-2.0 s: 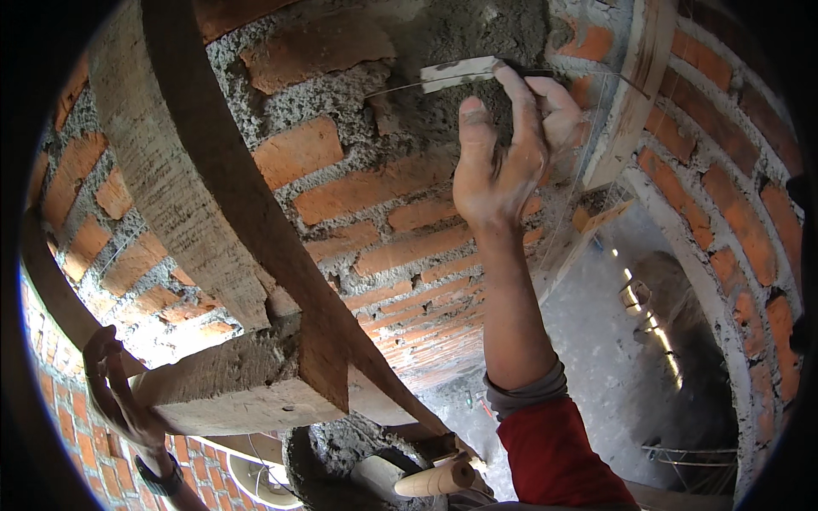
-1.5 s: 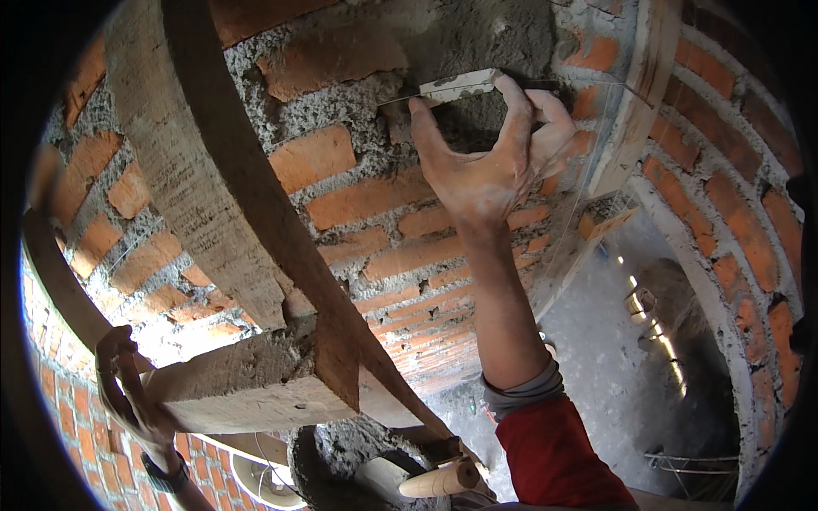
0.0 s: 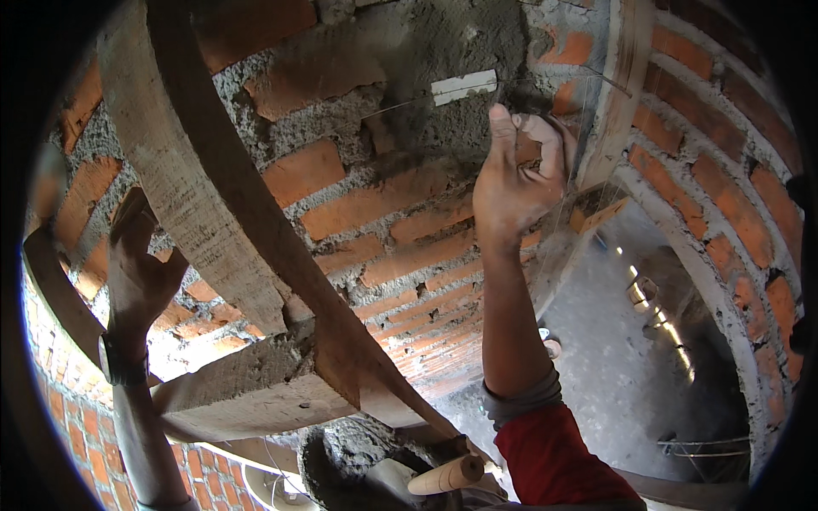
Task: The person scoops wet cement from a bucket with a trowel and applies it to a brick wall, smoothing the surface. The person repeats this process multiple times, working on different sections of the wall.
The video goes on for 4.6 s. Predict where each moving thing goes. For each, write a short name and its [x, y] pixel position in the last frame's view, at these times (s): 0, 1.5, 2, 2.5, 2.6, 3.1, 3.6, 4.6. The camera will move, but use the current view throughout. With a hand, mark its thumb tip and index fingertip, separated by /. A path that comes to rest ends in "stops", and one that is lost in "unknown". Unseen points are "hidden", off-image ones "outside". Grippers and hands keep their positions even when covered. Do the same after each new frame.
left hand: [187, 233]/[180, 209] [181, 228]/[171, 199] [184, 232]/[176, 201] [182, 229]/[172, 200] [181, 230]/[172, 201] [171, 228]/[158, 191] [180, 232]/[163, 188] [171, 230]/[153, 191]
right hand: [490, 112]/[510, 114] [469, 109]/[503, 98] [457, 133]/[496, 85] [451, 146]/[473, 97] [449, 151]/[470, 106] [470, 134]/[523, 102] [433, 152]/[476, 113] [452, 149]/[484, 115]

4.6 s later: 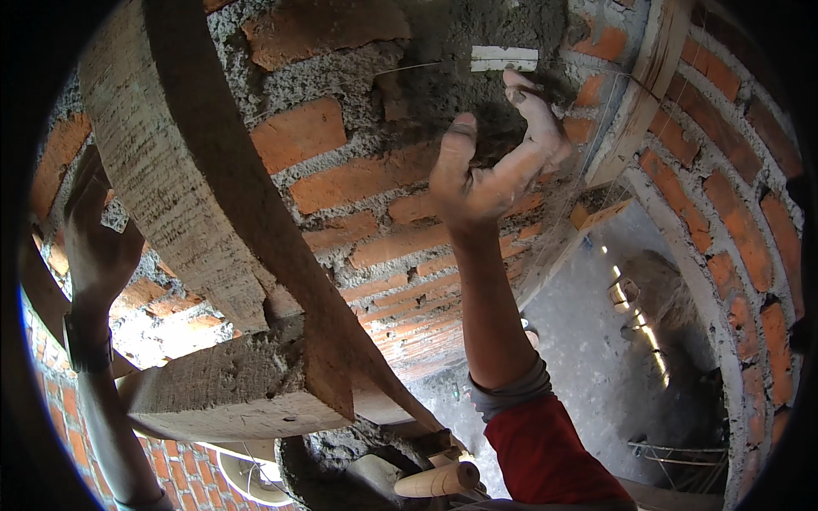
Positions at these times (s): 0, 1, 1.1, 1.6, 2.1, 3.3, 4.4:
steel trowel with wooden handle: [404, 483] [404, 483] [404, 483] [390, 491] [484, 456] [521, 159] [541, 292]
left hand: [145, 197]/[128, 152] [141, 177]/[133, 169] [148, 173]/[138, 152] [154, 200]/[156, 146] [157, 189]/[150, 137] [144, 201]/[142, 160] [136, 199]/[126, 175]
right hand: [472, 124]/[516, 92] [525, 231]/[536, 204] [524, 262]/[535, 243] [434, 497]/[439, 473] [583, 464]/[572, 453] [507, 231]/[504, 233] [495, 322]/[500, 322]

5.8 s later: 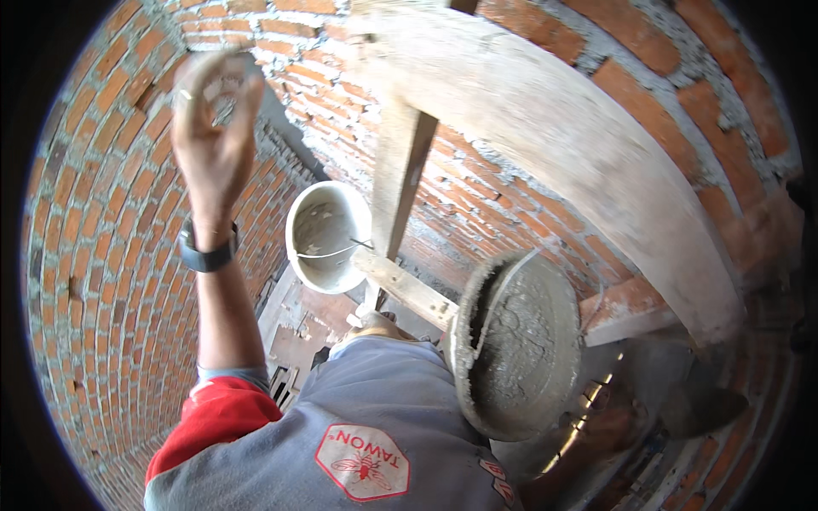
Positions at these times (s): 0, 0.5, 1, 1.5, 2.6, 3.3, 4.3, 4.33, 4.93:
steel trowel with wooden handle: [684, 416] [368, 324] [342, 293] [340, 279] [337, 275] [345, 274] [625, 446] [631, 450] outside
white plastic bucket with wire handle: [329, 236] [326, 233] [330, 231] [326, 242] [325, 248] [327, 244] [348, 279] stops
left hand: [256, 88]/[243, 55] [307, 226]/[295, 205] [308, 261]/[291, 240] [309, 280]/[297, 255] [298, 277]/[293, 256] [300, 272]/[293, 252] outside outside [611, 76]/[586, 66]
right hand: [615, 405]/[617, 404] [402, 392]/[417, 388] [352, 331]/[362, 319] [343, 303]/[350, 303] [345, 303]/[356, 301] [355, 306]/[367, 306] [573, 499]/[550, 487] [591, 497]/[572, 483] [703, 465]/[697, 469]

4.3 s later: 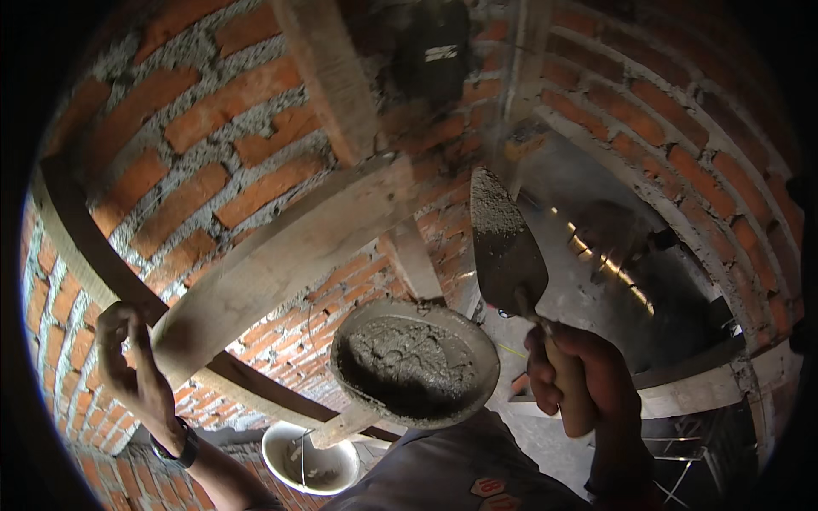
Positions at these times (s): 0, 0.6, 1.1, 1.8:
steel trowel with wooden handle: [518, 284] [679, 212] [520, 226] [496, 83]
left hand: [132, 326]/[134, 318] [199, 252]/[198, 257] [191, 251]/[190, 254] [185, 258]/[185, 266]
right hand: [557, 335]/[530, 354] [607, 164]/[616, 169] [497, 279]/[504, 272] [499, 129]/[488, 138]

